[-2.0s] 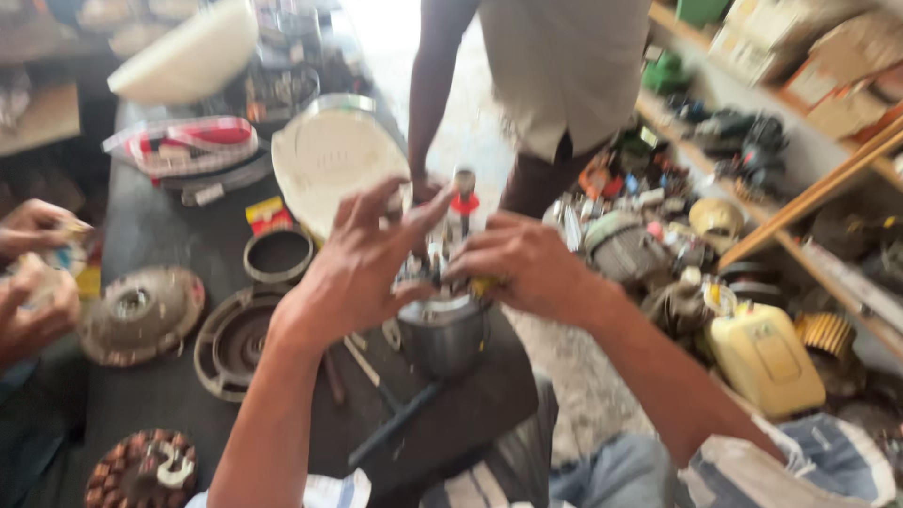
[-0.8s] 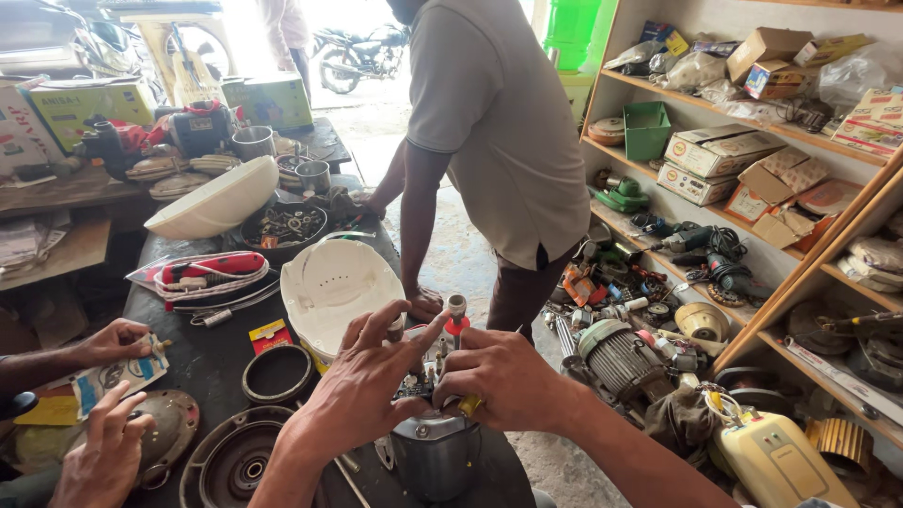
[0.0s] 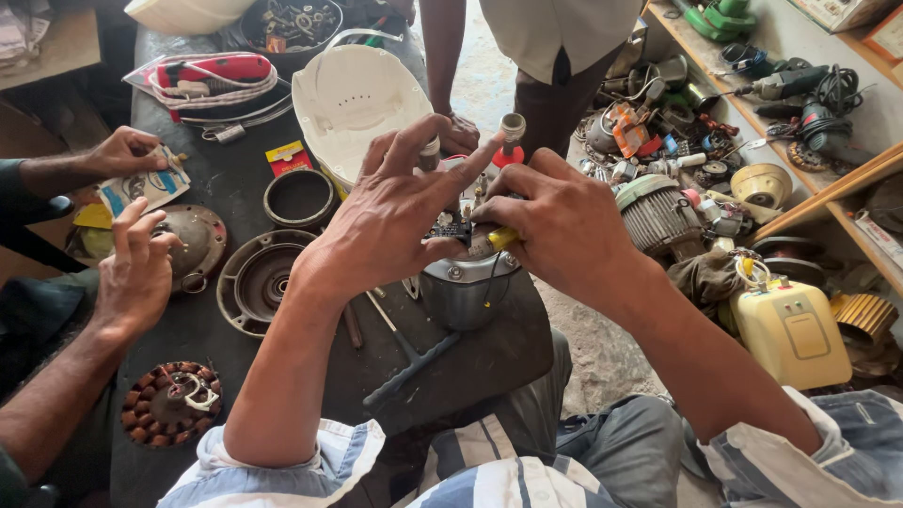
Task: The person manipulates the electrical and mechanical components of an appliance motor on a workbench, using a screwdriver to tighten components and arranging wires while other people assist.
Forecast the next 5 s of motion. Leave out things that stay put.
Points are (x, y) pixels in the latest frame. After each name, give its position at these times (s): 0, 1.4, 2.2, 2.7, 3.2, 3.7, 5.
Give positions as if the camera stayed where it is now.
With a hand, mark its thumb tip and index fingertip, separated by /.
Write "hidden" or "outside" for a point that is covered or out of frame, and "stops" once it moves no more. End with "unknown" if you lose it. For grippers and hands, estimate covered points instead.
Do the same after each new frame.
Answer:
left hand: (459, 261)/(499, 133) (462, 259)/(494, 128) (457, 253)/(492, 123) (455, 248)/(490, 117) (446, 237)/(478, 113) (446, 240)/(467, 105) (445, 245)/(477, 116)
right hand: (488, 239)/(484, 216) (499, 245)/(494, 218) (491, 230)/(488, 206) (499, 232)/(489, 201) (491, 221)/(481, 195) (463, 223)/(461, 194) (466, 216)/(475, 195)

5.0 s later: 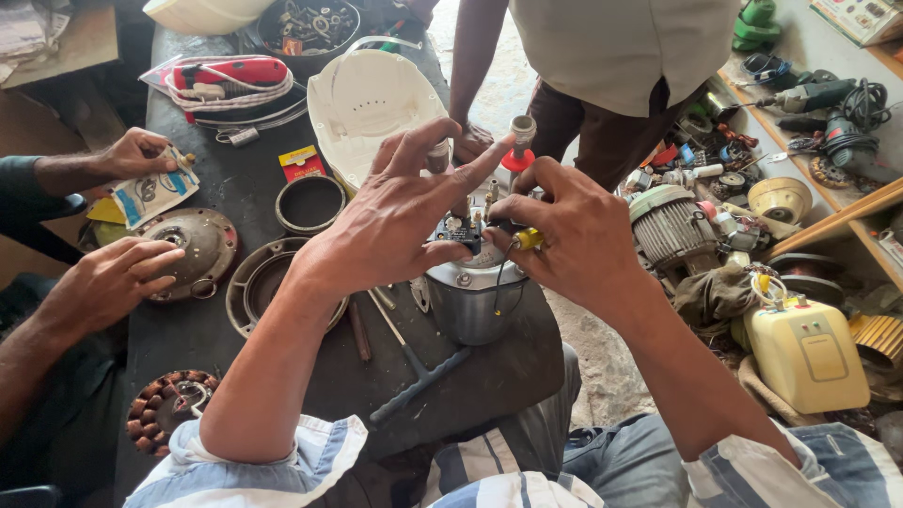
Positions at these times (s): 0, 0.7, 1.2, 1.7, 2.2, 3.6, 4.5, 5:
yellow-handled screwdriver: (526, 240) (515, 249) (513, 252) (516, 250) (517, 247) (528, 251) (549, 274) (549, 269)
right hand: (488, 235)/(498, 213) (508, 245)/(487, 209) (510, 243)/(492, 206) (509, 235)/(490, 206) (508, 242)/(484, 213) (493, 245)/(499, 223) (506, 267)/(496, 218) (503, 269)/(500, 222)

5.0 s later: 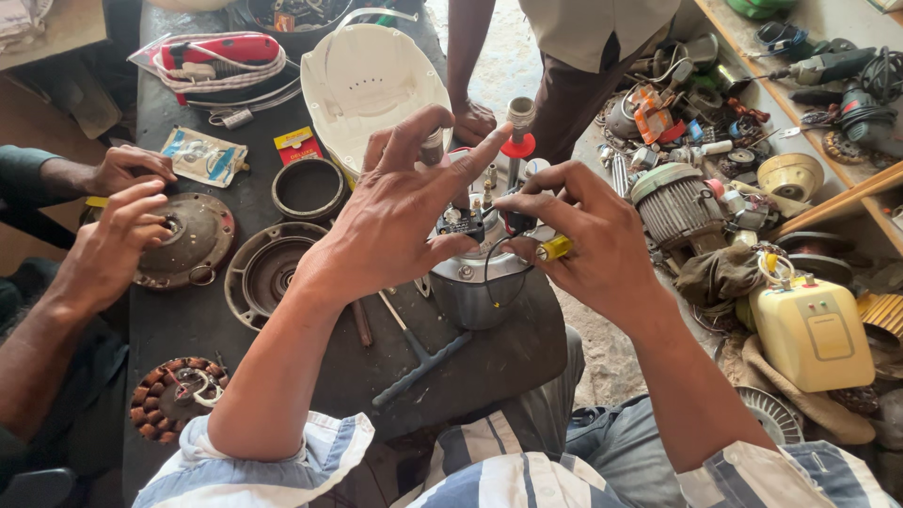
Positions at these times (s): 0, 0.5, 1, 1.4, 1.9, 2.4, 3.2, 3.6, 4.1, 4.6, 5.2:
yellow-handled screwdriver: (553, 248) (546, 286) (547, 295) (616, 276) (563, 195) (519, 198) (506, 188) (504, 182) (507, 178) (488, 185) hidden
cylindrical metal appliance unit with pipes and wiring: (478, 268) (488, 256) (495, 257) (495, 258) (489, 262) (481, 264) stops
left hand: (471, 254)/(498, 122) (478, 261)/(511, 146) (488, 266)/(518, 152) (486, 257)/(525, 151) (487, 263)/(515, 140) (467, 260)/(503, 148) (474, 261)/(495, 156) (471, 260)/(478, 177) (490, 255)/(487, 138) (482, 251)/(437, 181) (482, 261)/(448, 177)
right hand: (506, 249)/(504, 201) (499, 263)/(509, 248) (503, 262)/(513, 251) (549, 254)/(560, 233) (542, 218)/(567, 164) (509, 207)/(504, 154) (478, 209)/(470, 129) (479, 200)/(464, 134) (466, 191)/(478, 131) (461, 208)/(452, 163) (507, 281)/(498, 227)

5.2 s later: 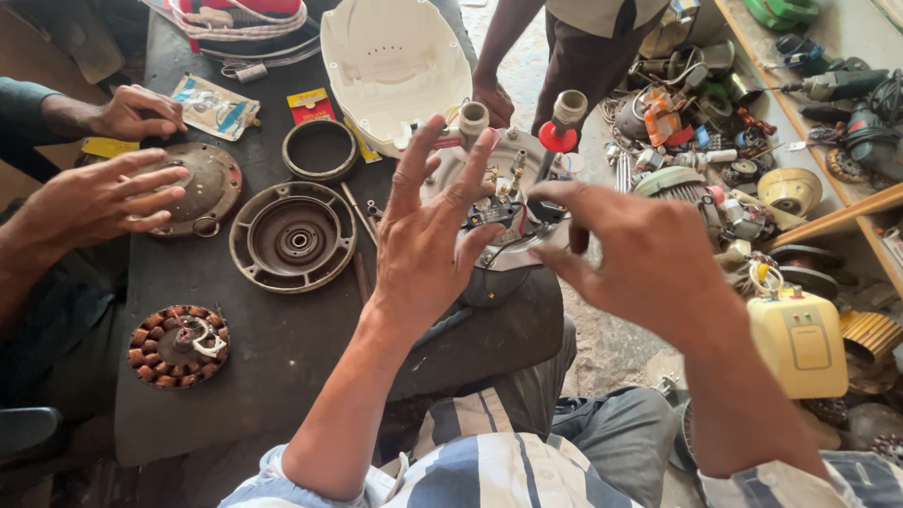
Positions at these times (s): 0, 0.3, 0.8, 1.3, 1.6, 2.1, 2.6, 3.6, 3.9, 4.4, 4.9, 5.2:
yellow-handled screwdriver: hidden hidden hidden hidden hidden hidden hidden hidden hidden (654, 187) (551, 161) (541, 158)
left hand: (506, 231)/(489, 138) (502, 228)/(489, 142) (498, 227)/(487, 143) (499, 225)/(490, 141) (511, 218)/(487, 133) (513, 205)/(496, 124) (506, 229)/(553, 122) (483, 168)/(514, 168) (485, 159)/(526, 160) (491, 152)/(520, 166) (505, 150)/(532, 160) (506, 145)/(531, 160)
right hand: (531, 252)/(531, 196) (516, 251)/(526, 189) (520, 238)/(529, 228) (533, 211)/(538, 197) (510, 182)/(522, 169) (513, 199)/(516, 191) (534, 226)/(524, 221) (530, 234)/(515, 229) (526, 236)/(517, 228) (617, 185)/(597, 165) (546, 134)/(566, 119) (527, 131)/(544, 121)

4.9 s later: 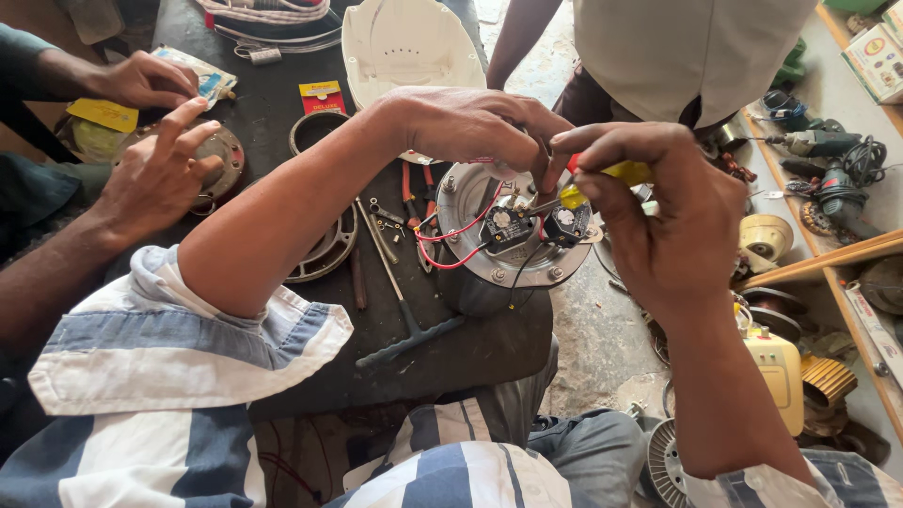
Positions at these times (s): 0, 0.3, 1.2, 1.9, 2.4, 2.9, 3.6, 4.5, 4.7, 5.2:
yellow-handled screwdriver: (586, 189) (577, 186) (576, 186) (575, 171) (568, 170) (572, 165) (575, 179) stops
left hand: (528, 170)/(550, 183) (529, 166)/(548, 184) (520, 181)/(528, 161) (519, 183)/(557, 163) (521, 193)/(556, 172) (517, 182)/(554, 169) (521, 185)/(553, 180) (510, 196)/(543, 194) (515, 204)/(537, 189) (521, 164)/(549, 177)
right hand: (584, 162)/(607, 150) (566, 157)/(585, 149) (567, 192)/(577, 161) (526, 188)/(557, 141) (554, 158)/(561, 109) (571, 159)/(573, 103) (576, 168)/(577, 117) (583, 188)/(566, 128) (558, 177)/(560, 120) (591, 185)/(585, 120)

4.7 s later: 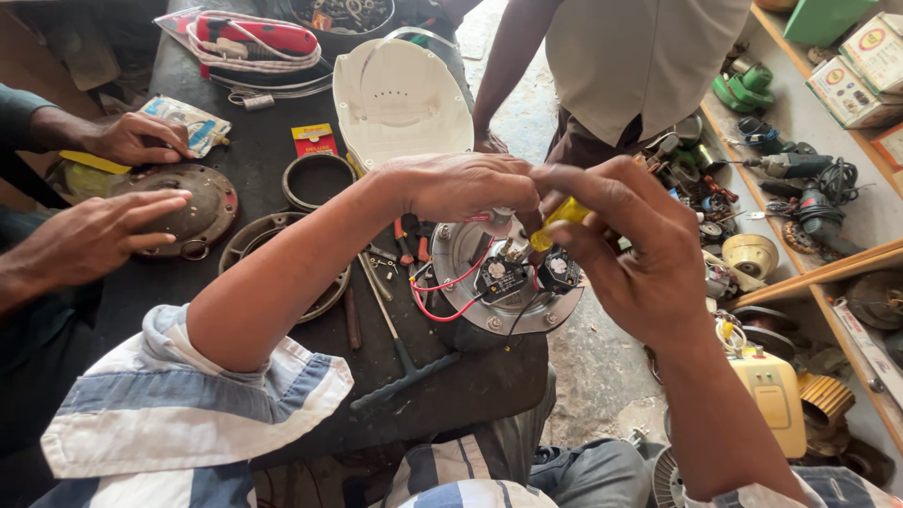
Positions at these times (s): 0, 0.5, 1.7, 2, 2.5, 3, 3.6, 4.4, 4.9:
yellow-handled screwdriver: (557, 226) (560, 224) (556, 221) (555, 231) (553, 231) (558, 228) (551, 231) (539, 231) (562, 280)
cylindrical metal appliance unit with pipes and wiring: (504, 282) (504, 282) (500, 273) (505, 279) (498, 285) (503, 278) (500, 279) (488, 295) (481, 295)
left hand: (506, 236)/(526, 221) (510, 198)/(537, 210) (472, 298)/(523, 183) (490, 314)/(496, 149) (500, 307)/(442, 151) (506, 307)/(443, 148) (506, 307)/(442, 145) (495, 302)/(444, 144) (493, 300)/(437, 141)
right hand: (544, 218)/(543, 167) (575, 225)/(567, 165) (540, 228)/(545, 167) (548, 237)/(542, 178) (547, 251)/(539, 189) (546, 253)/(540, 192) (541, 250)/(530, 192) (521, 248)/(519, 181) (514, 316)/(521, 300)

